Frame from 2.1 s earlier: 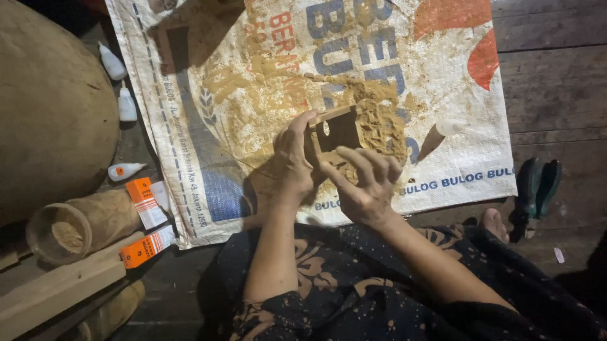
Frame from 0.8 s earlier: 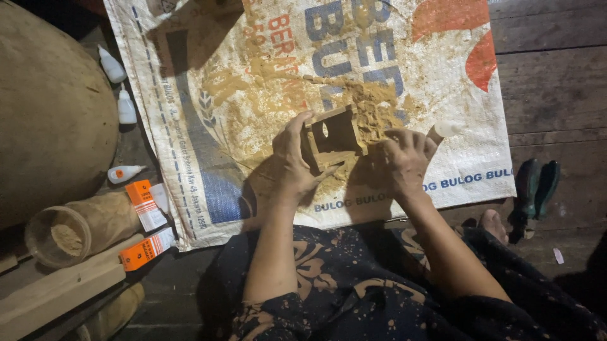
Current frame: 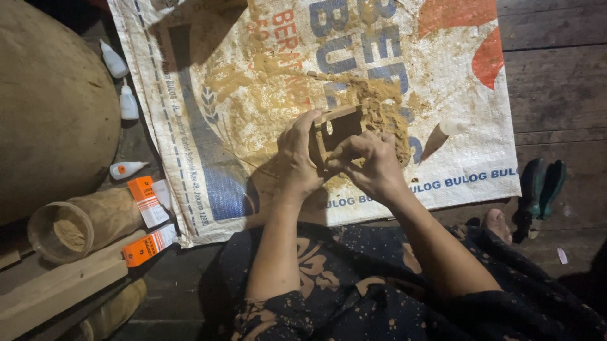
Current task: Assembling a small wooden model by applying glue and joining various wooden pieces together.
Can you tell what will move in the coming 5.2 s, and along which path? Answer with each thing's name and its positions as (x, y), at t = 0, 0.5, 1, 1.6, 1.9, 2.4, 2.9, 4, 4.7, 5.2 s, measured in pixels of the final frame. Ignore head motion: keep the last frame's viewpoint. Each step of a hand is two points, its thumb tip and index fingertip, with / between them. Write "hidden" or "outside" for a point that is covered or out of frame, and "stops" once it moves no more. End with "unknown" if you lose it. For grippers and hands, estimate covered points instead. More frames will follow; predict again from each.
small wooden box with cut-out hole: (338, 134) (338, 133) (333, 136) (331, 134) (319, 130) (320, 128) (320, 127) (322, 128) (337, 133) (337, 133)
small white glue bottle: (452, 127) (452, 127) (452, 127) (454, 124) (424, 127) (387, 151) (384, 152) (393, 146) (385, 128) (384, 128)
left hand: (352, 168)/(319, 115) (356, 167)/(318, 114) (350, 165)/(308, 112) (344, 159)/(304, 108) (333, 155)/(292, 104) (332, 154)/(291, 103) (333, 155)/(292, 105) (333, 157)/(294, 104) (342, 161)/(314, 107) (341, 161)/(312, 107)
right hand: (331, 165)/(339, 161) (324, 166)/(333, 148) (503, 132)/(516, 114) (444, 123)/(448, 118) (413, 134)/(428, 120) (392, 156)/(392, 146) (387, 158)/(387, 149) (396, 151)/(398, 143) (387, 130)/(387, 122) (382, 130)/(384, 124)

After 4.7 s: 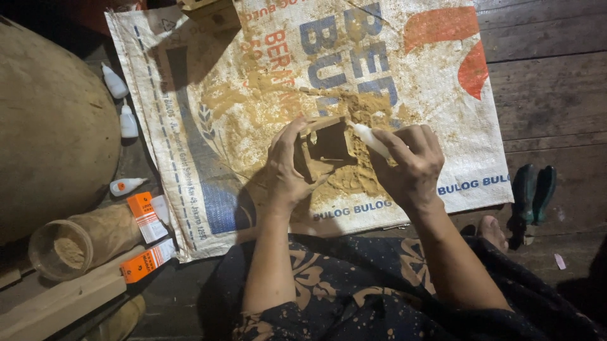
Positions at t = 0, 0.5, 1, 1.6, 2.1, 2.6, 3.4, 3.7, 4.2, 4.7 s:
small wooden box with cut-out hole: (328, 146) (328, 146) (327, 146) (328, 146) (328, 140) (327, 139) (326, 142) (326, 141) (318, 136) (318, 137)
small white glue bottle: (372, 140) (370, 141) (376, 138) (378, 138) (339, 150) (335, 151) (345, 148) (348, 152) (336, 175) (334, 176)
left hand: (334, 173)/(304, 122) (333, 173)/(303, 122) (335, 171)/(305, 121) (334, 171)/(306, 123) (313, 159)/(310, 124) (315, 153)/(311, 124) (318, 150)/(309, 124) (330, 161)/(302, 120) (336, 165)/(291, 119) (327, 167)/(292, 119)
right hand: (376, 142)/(375, 135) (371, 142)/(372, 136) (377, 140)/(378, 133) (378, 140)/(381, 136) (346, 152)/(345, 144) (343, 153)/(341, 144) (351, 149)/(351, 143) (353, 155)/(353, 146) (339, 175)/(341, 169) (342, 176)/(345, 170)

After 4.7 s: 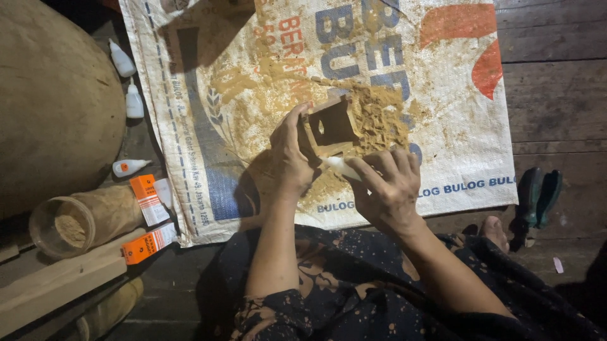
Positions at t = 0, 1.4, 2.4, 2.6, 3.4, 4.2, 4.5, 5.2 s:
small wooden box with cut-out hole: (329, 127) (311, 126) outside outside outside stops
small wooden box with cut-out hole: hidden hidden outside outside outside outside outside (304, 111)
small white glue bottle: (342, 168) (465, 118) stops
left hand: (335, 159)/(304, 107) (332, 154)/(289, 114) (267, 109)/(246, 92) (273, 105)/(252, 88) (272, 109)/(254, 93) (273, 109)/(257, 95) (264, 109)/(251, 96) (307, 138)/(278, 117)
right hand: (351, 168)/(354, 162) (438, 121)/(467, 106) outside outside outside outside (454, 16)/(459, 7) (325, 170)/(330, 138)

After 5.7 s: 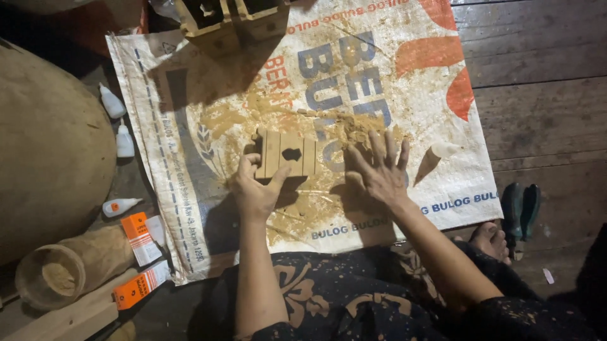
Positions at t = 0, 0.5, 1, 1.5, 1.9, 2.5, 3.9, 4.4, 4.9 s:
small wooden box with cut-out hole: (286, 156) (302, 166) (315, 164) (317, 165) (320, 166) (318, 166) (340, 186) stops
left hand: (292, 167)/(264, 160) (301, 176)/(284, 161) (308, 195)/(288, 160) (317, 200)/(294, 167) (319, 202)/(295, 168) (316, 201)/(293, 166) (319, 216)/(316, 175) (327, 215)/(316, 175) (326, 213)/(316, 176)
right hand: (348, 168)/(350, 142) (359, 147)/(364, 150) (359, 167)/(357, 166) (364, 176)/(364, 176) (365, 174)/(365, 174) (363, 172)/(363, 173) (368, 166)/(364, 159) (369, 155)/(362, 152) (364, 158)/(358, 154)

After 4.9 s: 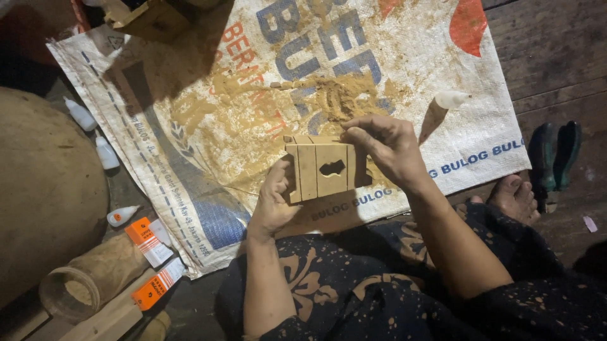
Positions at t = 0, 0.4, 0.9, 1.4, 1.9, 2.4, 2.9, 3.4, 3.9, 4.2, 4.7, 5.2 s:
small wooden box with cut-out hole: (324, 169) (317, 155) (305, 148) (302, 159) (303, 155) (304, 152) (307, 150) (302, 151) (303, 151) (302, 151) (304, 150) (307, 149)
left hand: (315, 197)/(302, 156) (316, 194)/(293, 151) (305, 184)/(275, 143) (284, 169)/(267, 150) (289, 165)/(274, 154) (303, 173)/(289, 168) (307, 173)/(290, 170) (308, 172)/(290, 167) (310, 171)/(291, 171) (308, 172)/(290, 171) (310, 169)/(289, 174) (313, 173)/(291, 171)
right hand: (346, 132)/(339, 128) (364, 119)/(354, 107) (360, 138)/(362, 139) (350, 140)/(348, 134) (326, 140)/(328, 127) (323, 147)/(328, 124) (357, 130)/(361, 130) (321, 142)/(325, 133) (322, 143)/(330, 127) (316, 145)/(322, 133) (330, 120)/(330, 116) (350, 122)/(357, 123)

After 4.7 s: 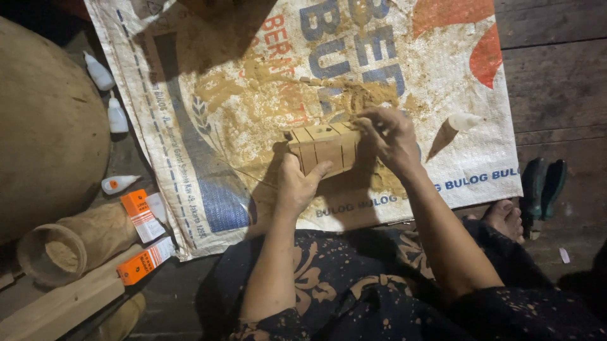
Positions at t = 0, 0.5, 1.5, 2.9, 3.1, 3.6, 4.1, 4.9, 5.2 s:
left hand: (326, 167)/(304, 170) (329, 171)/(306, 167) (317, 166)/(300, 160) (327, 172)/(312, 167) (332, 171)/(310, 167) (328, 172)/(311, 158) (317, 176)/(311, 159) (318, 178)/(312, 161) (321, 169)/(308, 156)
right hand: (356, 122)/(356, 119) (372, 128)/(379, 130) (375, 137)/(379, 133) (329, 127)/(331, 116) (377, 120)/(374, 114) (391, 136)/(391, 139) (326, 147)/(330, 139) (329, 127)/(327, 122) (398, 133)/(398, 129)

